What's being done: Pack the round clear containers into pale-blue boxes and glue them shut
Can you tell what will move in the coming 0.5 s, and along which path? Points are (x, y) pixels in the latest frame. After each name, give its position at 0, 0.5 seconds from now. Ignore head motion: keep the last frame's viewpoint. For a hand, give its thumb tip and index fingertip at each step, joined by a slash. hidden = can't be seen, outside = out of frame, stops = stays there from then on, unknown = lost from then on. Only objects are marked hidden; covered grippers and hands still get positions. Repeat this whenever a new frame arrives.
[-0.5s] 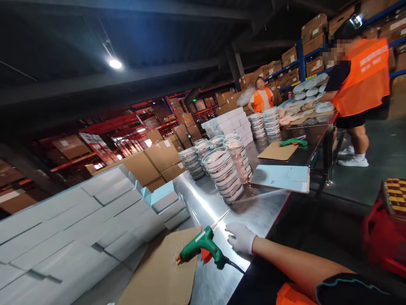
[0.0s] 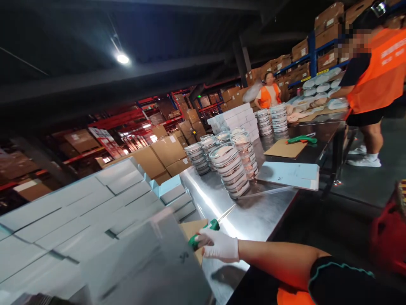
right hand: (197, 252)/(196, 234) (193, 256)/(182, 228)

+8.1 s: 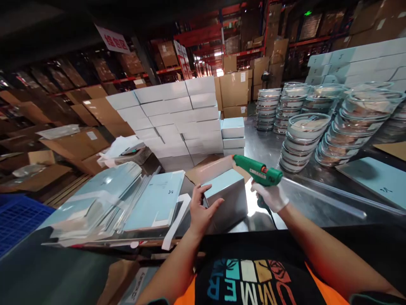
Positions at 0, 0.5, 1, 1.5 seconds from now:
left hand: (221, 198)/(210, 187) (209, 194)/(205, 186) (209, 200)/(202, 188) (212, 205)/(216, 194)

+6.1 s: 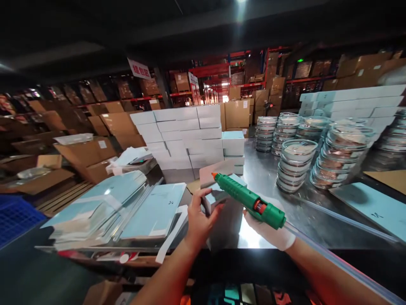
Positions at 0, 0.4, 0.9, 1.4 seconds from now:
green hot glue gun: (249, 199) (258, 181) (249, 203) hidden
pale-blue box: (223, 208) (223, 209) (226, 217) (238, 220)
left hand: (220, 202)/(210, 192) (218, 202)/(207, 192) (210, 196)/(204, 189) (223, 211)/(215, 197)
right hand: (240, 208)/(244, 211) (248, 192)/(253, 196) (246, 187)/(250, 196) (257, 216)/(247, 193)

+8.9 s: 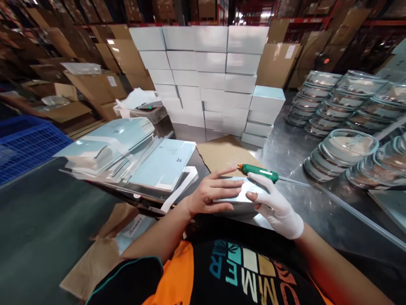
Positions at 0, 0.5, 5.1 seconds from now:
green hot glue gun: (259, 173) (259, 173) (276, 174)
pale-blue box: (236, 197) (249, 197) (300, 70)
left hand: (234, 209)/(247, 192) (233, 206)/(245, 195) (216, 172)/(213, 159)
right hand: (258, 203)/(247, 194) (248, 213)/(264, 173) (277, 186)/(278, 180)

